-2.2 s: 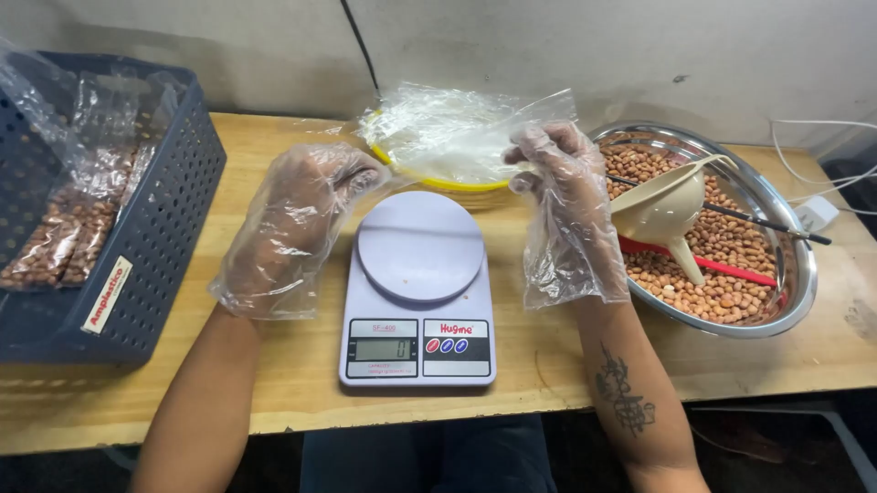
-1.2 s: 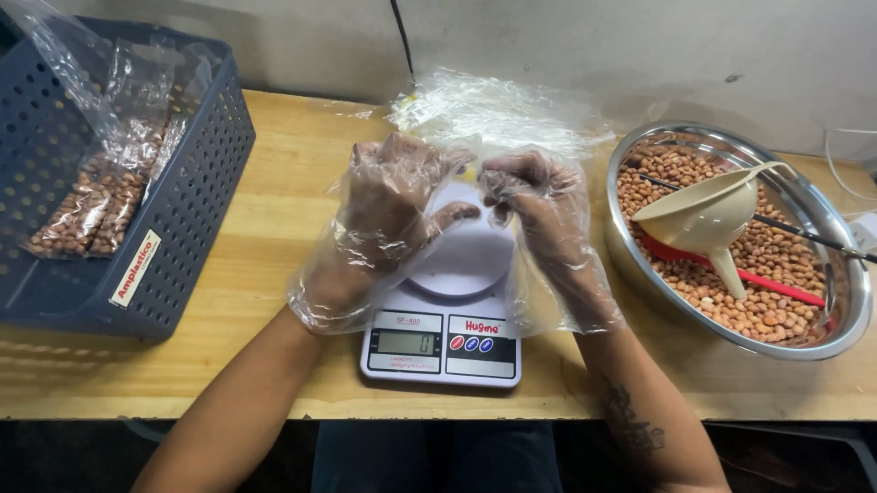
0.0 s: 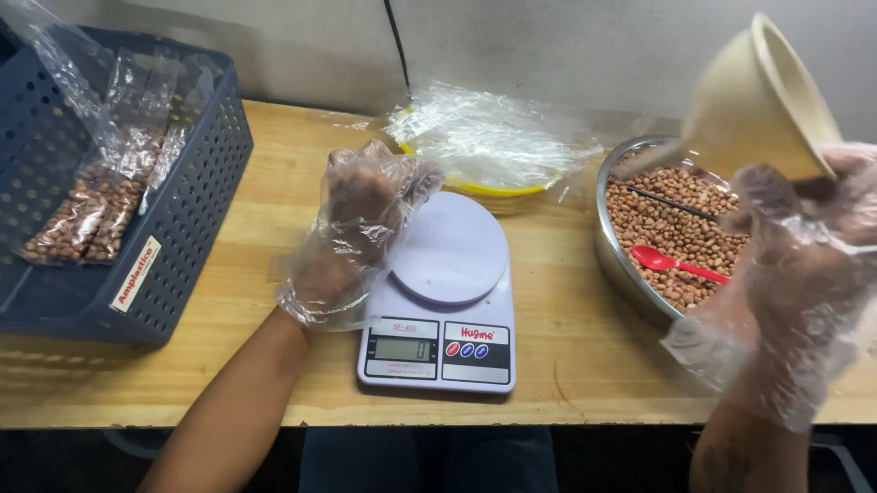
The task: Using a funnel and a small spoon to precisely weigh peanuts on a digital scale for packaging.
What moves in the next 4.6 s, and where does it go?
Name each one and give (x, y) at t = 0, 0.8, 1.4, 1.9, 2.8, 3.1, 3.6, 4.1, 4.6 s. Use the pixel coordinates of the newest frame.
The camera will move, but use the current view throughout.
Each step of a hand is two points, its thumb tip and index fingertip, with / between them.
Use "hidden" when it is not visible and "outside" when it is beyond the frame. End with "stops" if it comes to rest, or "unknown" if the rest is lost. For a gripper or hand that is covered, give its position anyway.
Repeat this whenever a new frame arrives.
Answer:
beige plastic funnel: (747, 110) (765, 185) (670, 233) (670, 233) (670, 233) (670, 233) (757, 151) (619, 54) (565, 85)
narrow clear plastic bag: (408, 181) (372, 143) (190, 116) (51, 151) (491, 181) (501, 206) (439, 185) (406, 168) (409, 173)
left hand: (425, 184)/(404, 178) (371, 145)/(364, 155) (101, 106)/(163, 100) (63, 185)/(58, 186) (506, 179)/(494, 187) (496, 193)/(485, 200) (460, 180)/(456, 181) (432, 165)/(434, 171) (427, 164)/(432, 162)
right hand: (758, 158)/(787, 162) (771, 190)/(798, 195) (369, 178)/(363, 169) (210, 277)/(221, 269) (720, 175)/(709, 171) (693, 216)/(693, 196) (769, 164)/(786, 153) (636, 95)/(653, 103) (581, 126)/(601, 130)

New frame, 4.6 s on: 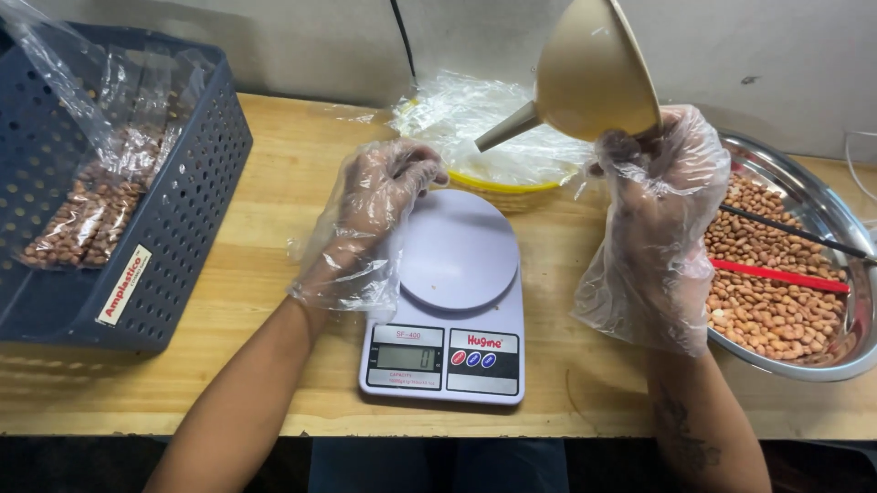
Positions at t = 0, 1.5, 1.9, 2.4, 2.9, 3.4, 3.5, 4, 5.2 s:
beige plastic funnel: (589, 77) (615, 72) (597, 80) (587, 82) (573, 91) (579, 93) (577, 89) (691, 87) (768, 245)
narrow clear plastic bag: (418, 175) (430, 159) (431, 156) (433, 154) (426, 160) (431, 168) (430, 166) (431, 162) (432, 176)
left hand: (437, 166)/(443, 163) (433, 157)/(436, 189) (438, 149)/(451, 158) (437, 159)/(441, 171) (440, 160)/(456, 155) (451, 162)/(458, 171) (451, 161)/(459, 174) (442, 158)/(453, 163) (448, 178)/(446, 178)
right hand: (608, 127)/(630, 130) (623, 136)/(642, 144) (607, 136)/(624, 148) (601, 140)/(615, 149) (586, 145)/(583, 144) (591, 144)/(587, 150) (580, 144)/(585, 146) (713, 147)/(723, 132) (524, 173)/(526, 167)

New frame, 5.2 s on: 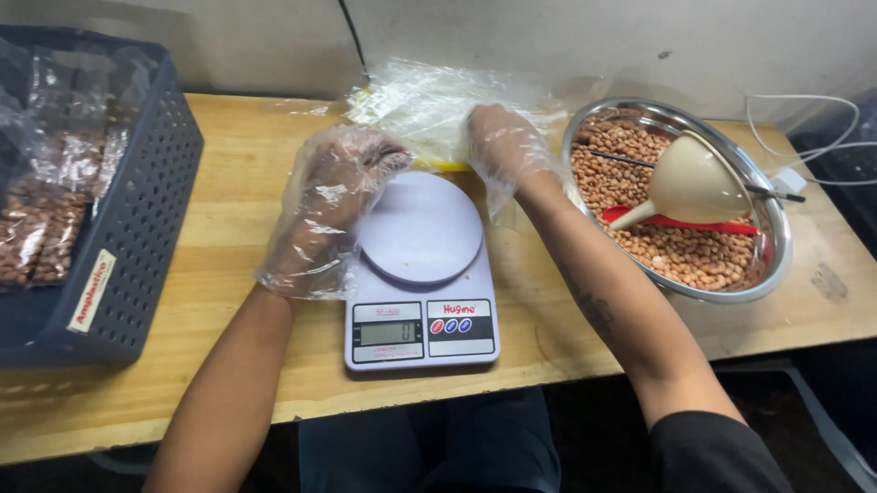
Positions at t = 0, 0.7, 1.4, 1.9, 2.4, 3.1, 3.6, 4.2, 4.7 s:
beige plastic funnel: (692, 185) (692, 185) (668, 97) (540, 40) (533, 60) (531, 67) (511, 76) (525, 72) (530, 72)
narrow clear plastic bag: (397, 157) (472, 186) (427, 158) (382, 121) (387, 129) (392, 128) (393, 135) (400, 133) (403, 132)
left hand: (413, 157)/(411, 158) (460, 191)/(454, 177) (415, 188)/(379, 156) (364, 117)/(379, 136) (365, 119)/(378, 138) (369, 127)/(388, 151) (385, 121)/(394, 145) (395, 116)/(402, 132) (390, 116)/(401, 134)
right hand: (480, 152)/(481, 146) (663, 123)/(681, 112) (663, 161)/(679, 170) (545, 106)/(574, 120) (541, 124)/(565, 143) (541, 125)/(559, 141) (528, 126)/(549, 135) (539, 119)/(560, 134) (543, 125)/(555, 135)

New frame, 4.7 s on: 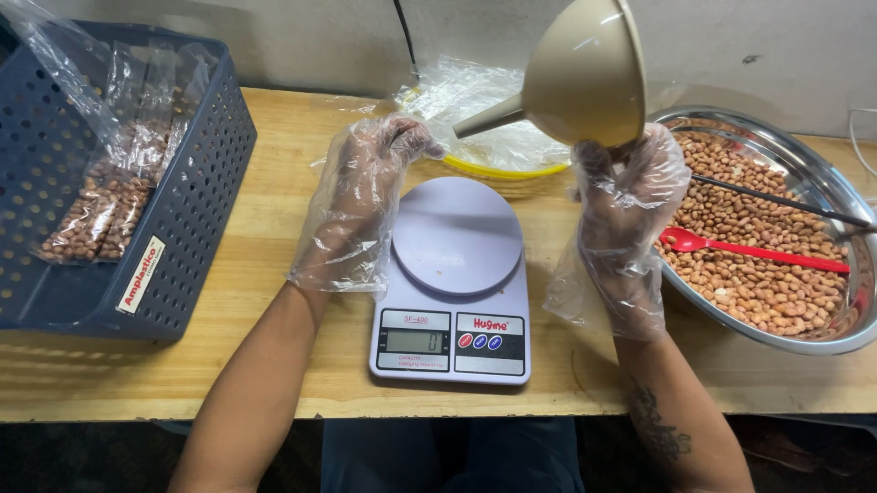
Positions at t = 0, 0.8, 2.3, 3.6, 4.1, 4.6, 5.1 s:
beige plastic funnel: (581, 78) (559, 88) (500, 121) (528, 208) (533, 204) (539, 168) (485, 133)
small red spoon: (754, 252) (754, 252) (754, 252) (788, 225) (787, 242) (743, 121) (588, 26)
narrow clear plastic bag: (438, 137) (423, 150) (395, 159) (414, 153) (397, 155) (376, 154) (323, 158)
left hand: (426, 120)/(437, 139) (437, 142)/(445, 137) (358, 137)/(384, 116) (464, 195)/(468, 201) (477, 200)/(466, 199) (490, 205)/(462, 195) (436, 153)/(431, 187)
right hand: (591, 137)/(604, 148) (564, 139)/(584, 152) (523, 162)/(518, 177) (719, 224)/(754, 213) (769, 231)/(758, 227) (719, 129)/(720, 135) (542, 62)/(569, 76)

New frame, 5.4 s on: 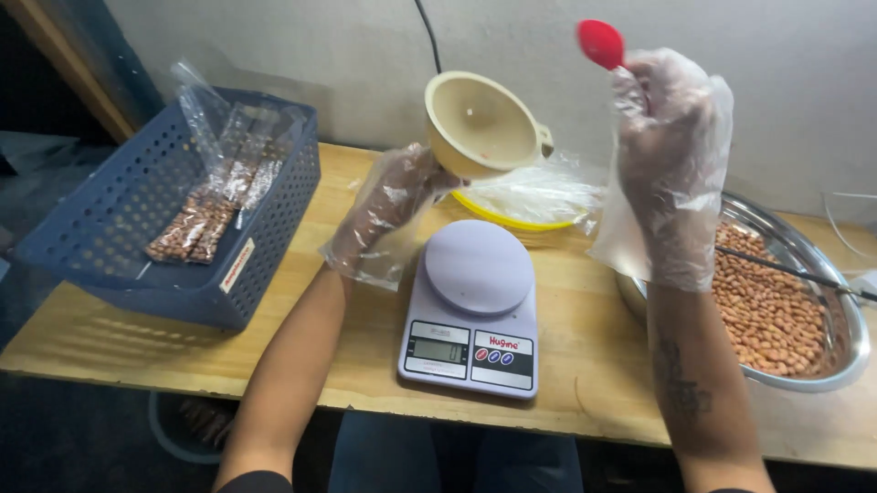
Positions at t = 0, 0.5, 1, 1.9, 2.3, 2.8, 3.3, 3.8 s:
beige plastic funnel: (480, 126) (462, 57) (462, 190) (439, 118) (434, 122) (378, 51) (483, 209) (515, 232)
small red spoon: (623, 71) (584, 150) (577, 182) (574, 180) (574, 184) (577, 183) (595, 171) (808, 267)
narrow clear plastic bag: (418, 199) (397, 193) (410, 201) (428, 211) (413, 205) (379, 145) (376, 185) (408, 201)
left hand: (459, 160)/(458, 170) (457, 145)/(457, 162) (440, 188)/(436, 202) (432, 158)/(432, 161) (432, 160)/(430, 147) (390, 84)/(406, 102) (437, 184)/(436, 208) (464, 218)/(457, 232)
right hand: (621, 73)/(616, 76) (592, 150)/(584, 158) (575, 184)/(572, 185) (576, 186)/(571, 190) (575, 190)/(572, 193) (579, 190)/(572, 191) (602, 180)/(600, 170) (772, 261)/(776, 285)

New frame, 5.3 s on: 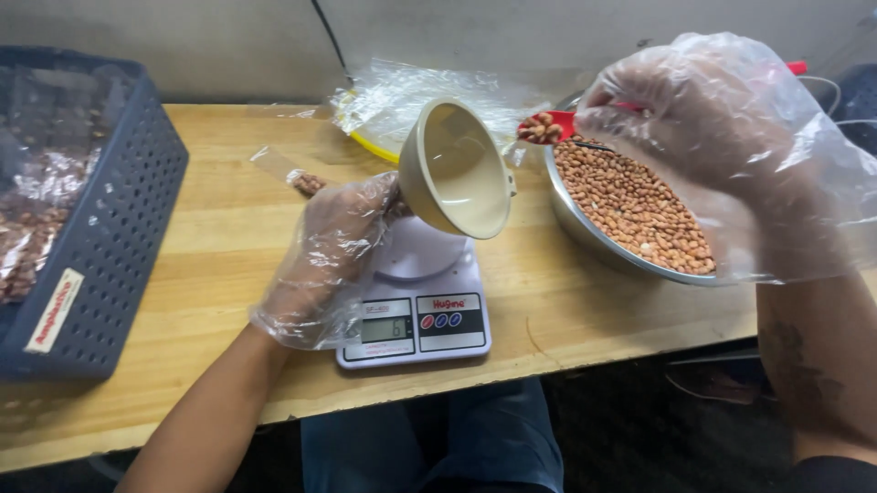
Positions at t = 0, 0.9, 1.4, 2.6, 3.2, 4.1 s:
beige plastic funnel: (455, 170) (405, 138) (300, 79) outside outside (375, 94)
small red spoon: (630, 110) (576, 54) (498, 101) (479, 143) (486, 147) (563, 142)
narrow clear plastic bag: (295, 175) (281, 181) (303, 186) (237, 117) (279, 125) (319, 184)
left hand: (404, 201)/(407, 193) (349, 166)/(393, 139) (289, 147)/(328, 151) (242, 76)/(264, 95) (289, 28)/(310, 43) (300, 140)/(318, 171)
right hand: (583, 123)/(596, 118) (563, 46)/(571, 51) (497, 108)/(499, 110) (479, 153)/(480, 155) (481, 158)/(481, 157) (561, 148)/(563, 144)

